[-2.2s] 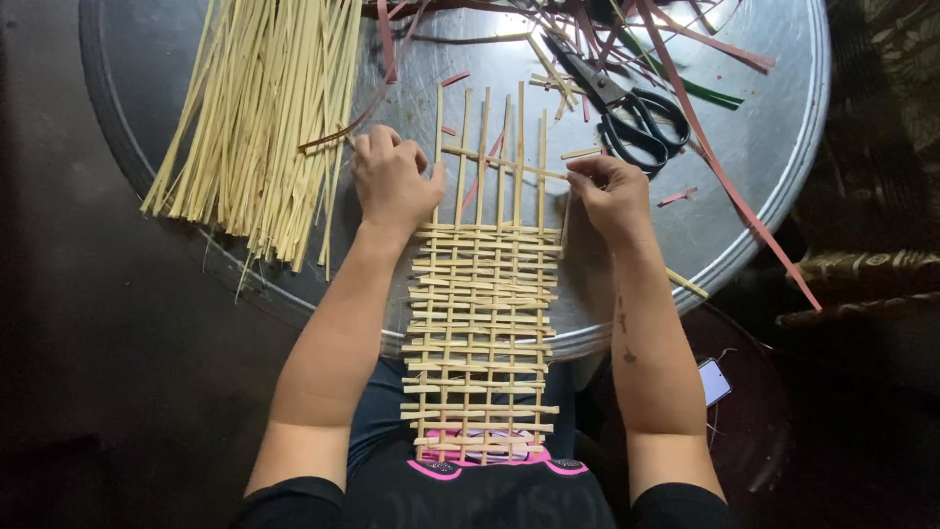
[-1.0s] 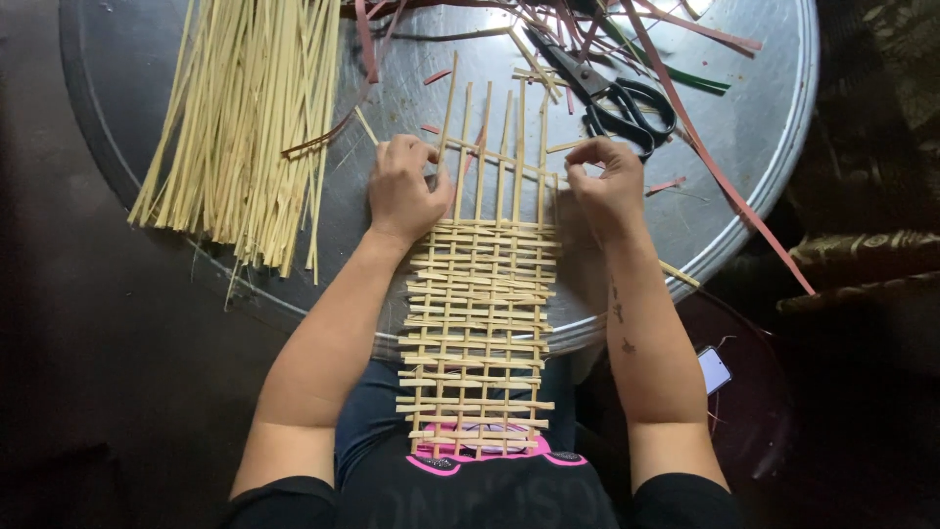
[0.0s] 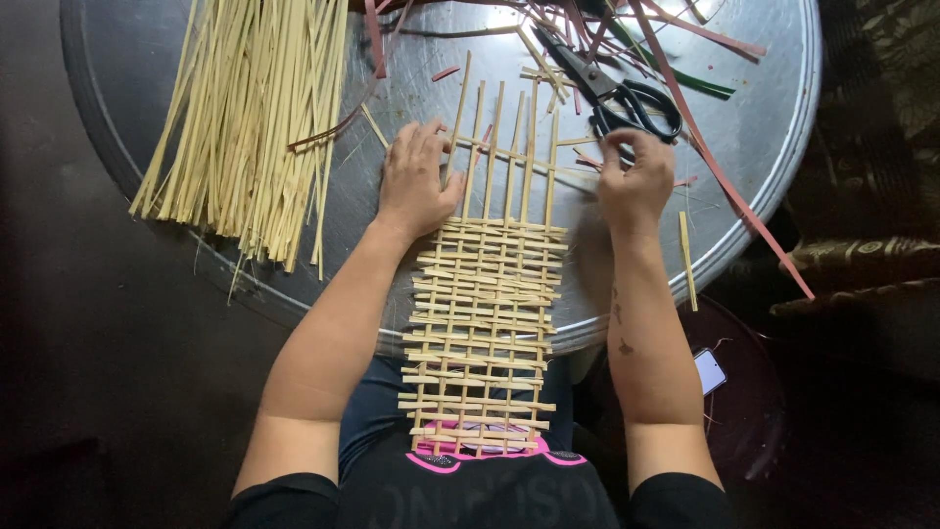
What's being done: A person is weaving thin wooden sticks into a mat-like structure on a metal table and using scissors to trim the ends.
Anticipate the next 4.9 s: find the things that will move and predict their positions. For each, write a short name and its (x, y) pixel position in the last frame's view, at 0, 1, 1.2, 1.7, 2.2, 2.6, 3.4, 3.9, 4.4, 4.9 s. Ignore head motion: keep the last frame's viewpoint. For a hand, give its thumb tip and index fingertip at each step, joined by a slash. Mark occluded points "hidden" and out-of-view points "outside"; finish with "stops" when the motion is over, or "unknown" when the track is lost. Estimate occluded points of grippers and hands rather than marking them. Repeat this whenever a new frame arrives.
thin wooden stick: (507, 156) (504, 156) (503, 159) (497, 176) (499, 180) (499, 189) (491, 183) stops
left hand: (460, 179)/(447, 157) (442, 161)/(453, 137) (443, 161)/(454, 138) (442, 167)/(449, 133) (452, 165)/(449, 160) (452, 162)/(448, 162) (492, 220)/(490, 197) (493, 226)/(485, 222) (493, 227)/(485, 207) (499, 230)/(494, 187)
right hand: (604, 146)/(603, 139) (561, 170)/(553, 170) (559, 172)/(553, 172) (550, 189)/(544, 183) (566, 187)/(558, 179) (560, 201)/(553, 191) (528, 222)/(536, 186) (514, 249)/(531, 215) (505, 244)/(535, 194) (511, 221)/(547, 178)

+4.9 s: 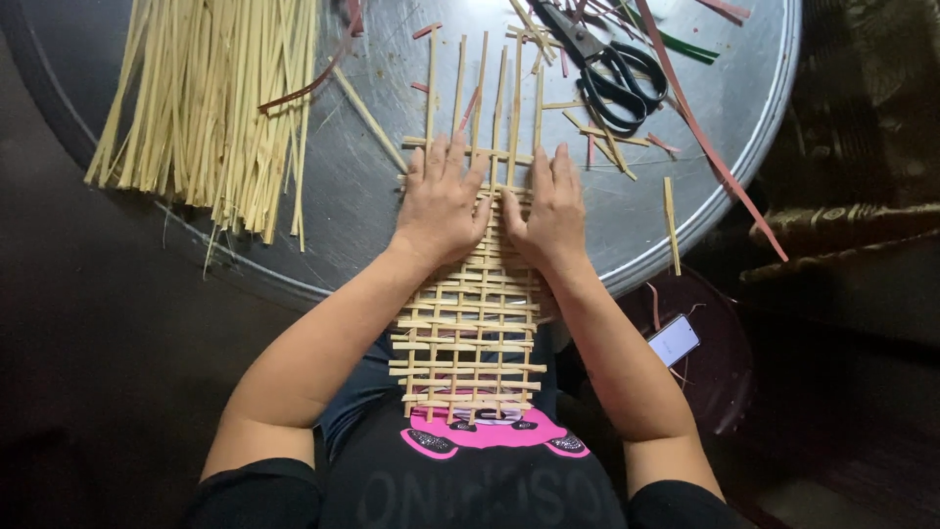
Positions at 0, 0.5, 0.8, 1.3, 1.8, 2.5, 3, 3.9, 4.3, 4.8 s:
thin wooden stick: (482, 151) (476, 152) (478, 152) (477, 153) (479, 157) (482, 167) (484, 170) (482, 171) (473, 167) (476, 166)
left hand: (489, 202)/(484, 158) (492, 203)/(490, 161) (494, 201)/(487, 159) (488, 203)/(471, 149) (486, 195)/(469, 148) (489, 193)/(467, 164) (482, 204)/(472, 166) (478, 188)/(479, 154) (405, 152)/(406, 142) (404, 173)/(421, 151)
right hand: (501, 193)/(538, 148) (503, 202)/(518, 155) (504, 203)/(511, 156) (499, 195)/(504, 153) (502, 200)/(500, 160) (495, 197)/(502, 167) (498, 196)/(503, 171) (508, 196)/(507, 179) (512, 193)/(510, 170) (518, 195)/(515, 169)

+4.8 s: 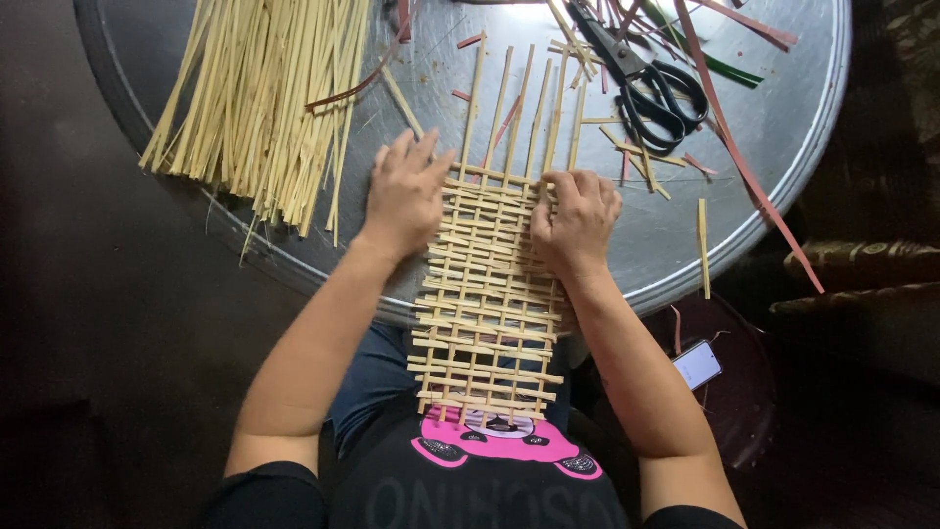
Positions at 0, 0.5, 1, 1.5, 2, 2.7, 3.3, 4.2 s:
thin wooden stick: (410, 118) (295, 127) (315, 153) stops
left hand: (437, 178)/(455, 159) (344, 151)/(361, 148) (506, 207)/(512, 168) (511, 210)/(517, 177) (510, 211)/(518, 180) (511, 217)/(515, 182) (513, 214)/(512, 180) (465, 208)/(463, 183)
right hand: (546, 207)/(545, 181) (544, 196)/(541, 185) (542, 198)/(534, 183) (536, 206)/(532, 185) (537, 209)/(536, 192) (531, 206)/(535, 196) (539, 198)/(549, 179) (685, 269)/(690, 261)

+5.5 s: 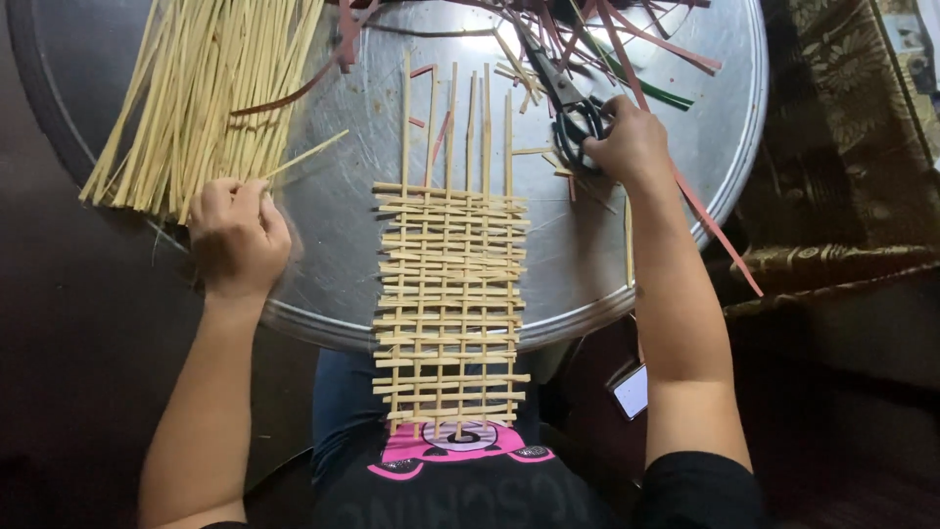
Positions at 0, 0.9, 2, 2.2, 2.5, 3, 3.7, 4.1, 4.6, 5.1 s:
black scissors: (568, 103) (694, 171) (709, 190) (693, 180) (677, 174) (627, 187) (645, 178) (654, 180) (611, 190) (602, 195)
thin wooden stick: (282, 168) (326, 174) (326, 174) (326, 174) (326, 174) (276, 199) (185, 255) (221, 239) (456, 157) (492, 133)
left hand: (259, 198)/(265, 185) (557, 124)/(553, 126) (468, 440)/(498, 342) (520, 366)/(533, 306) (321, 145)/(322, 140) (291, 154)/(274, 152) (269, 154)/(268, 198) (348, 113)/(356, 92) (483, 128)/(484, 117) (481, 148)/(478, 143)
right hand: (587, 143)/(604, 113) (656, 214)/(659, 202) (664, 220)/(686, 211) (656, 228)/(680, 204) (656, 242)/(679, 205) (628, 239)/(648, 203) (646, 235)/(669, 200) (650, 236)/(675, 200) (623, 243)/(641, 209) (608, 247)/(633, 212)

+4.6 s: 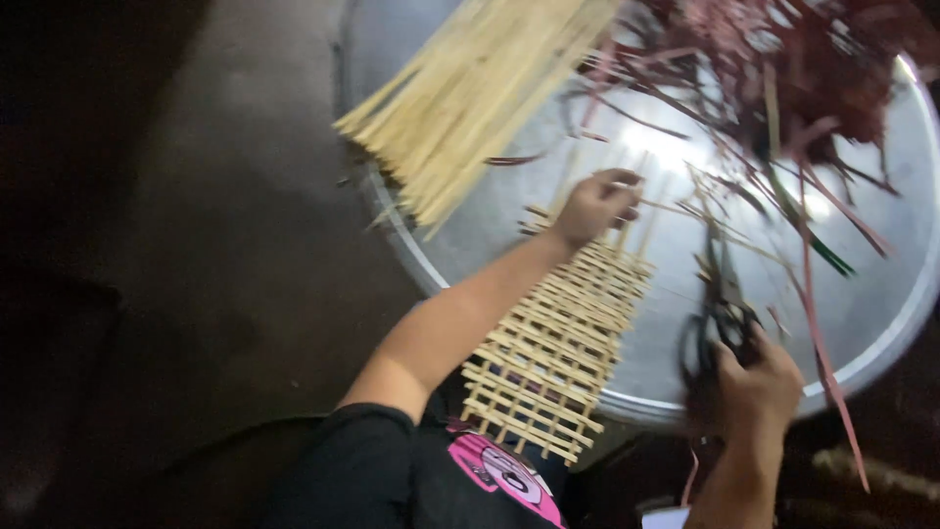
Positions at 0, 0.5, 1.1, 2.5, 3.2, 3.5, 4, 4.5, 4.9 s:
thin wooden stick: (599, 244) (599, 244) (599, 244) (587, 232) (582, 233) (585, 236) hidden hidden hidden
thin wooden stick: (632, 191) (679, 179) (691, 239) (581, 217) (574, 218) (540, 188) (502, 202) (503, 197) (514, 191)
left hand: (637, 190)/(640, 183) (629, 204)/(627, 201) (639, 244)/(646, 249) (576, 253)/(575, 215) (577, 253)/(572, 223) (573, 255)/(572, 225) (582, 258)/(576, 235) (585, 254)/(575, 236) (558, 247)/(555, 242)
right hand: (718, 345)/(748, 323) (702, 343)/(739, 322) (666, 262)/(669, 247) (602, 253)/(623, 235) (601, 255)/(616, 248) (603, 258)/(619, 252) (584, 264)/(590, 252) (586, 268)/(590, 264) (594, 273)/(594, 266)

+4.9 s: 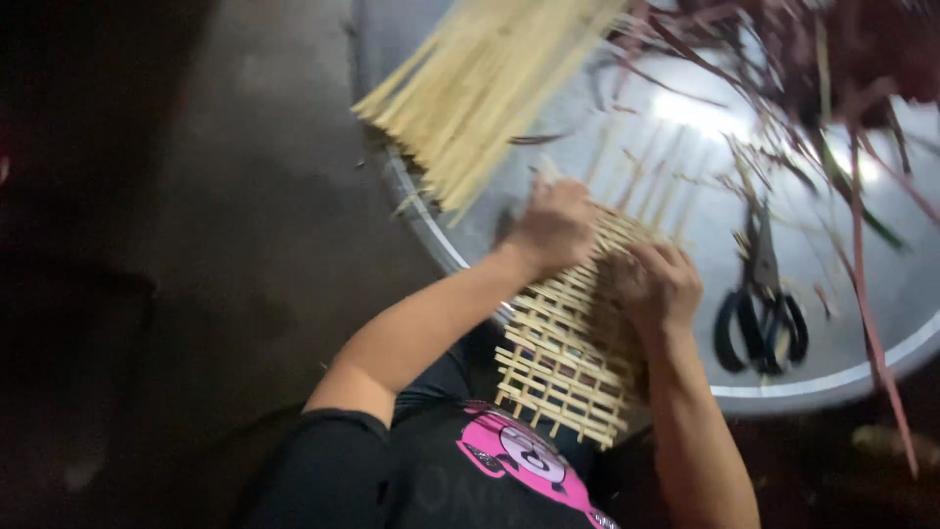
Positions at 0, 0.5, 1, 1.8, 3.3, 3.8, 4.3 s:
woven stick mat: (579, 306) (587, 296) (600, 286) (586, 280) stops
thin wooden stick: (549, 173) (569, 203) (736, 179) (689, 148) (738, 146) (694, 130) (696, 134)
left hand: (587, 229)/(585, 224) (585, 230)/(578, 223) (628, 188)/(663, 147) (661, 194)/(646, 184) (673, 208)/(660, 202) (665, 185)/(670, 179) (667, 186)/(658, 185)
right hand: (625, 255)/(626, 247) (600, 256)/(612, 242) (727, 220)/(723, 221) (694, 199)/(687, 196) (718, 182)/(715, 180) (707, 192)/(696, 190) (697, 194)/(692, 192)

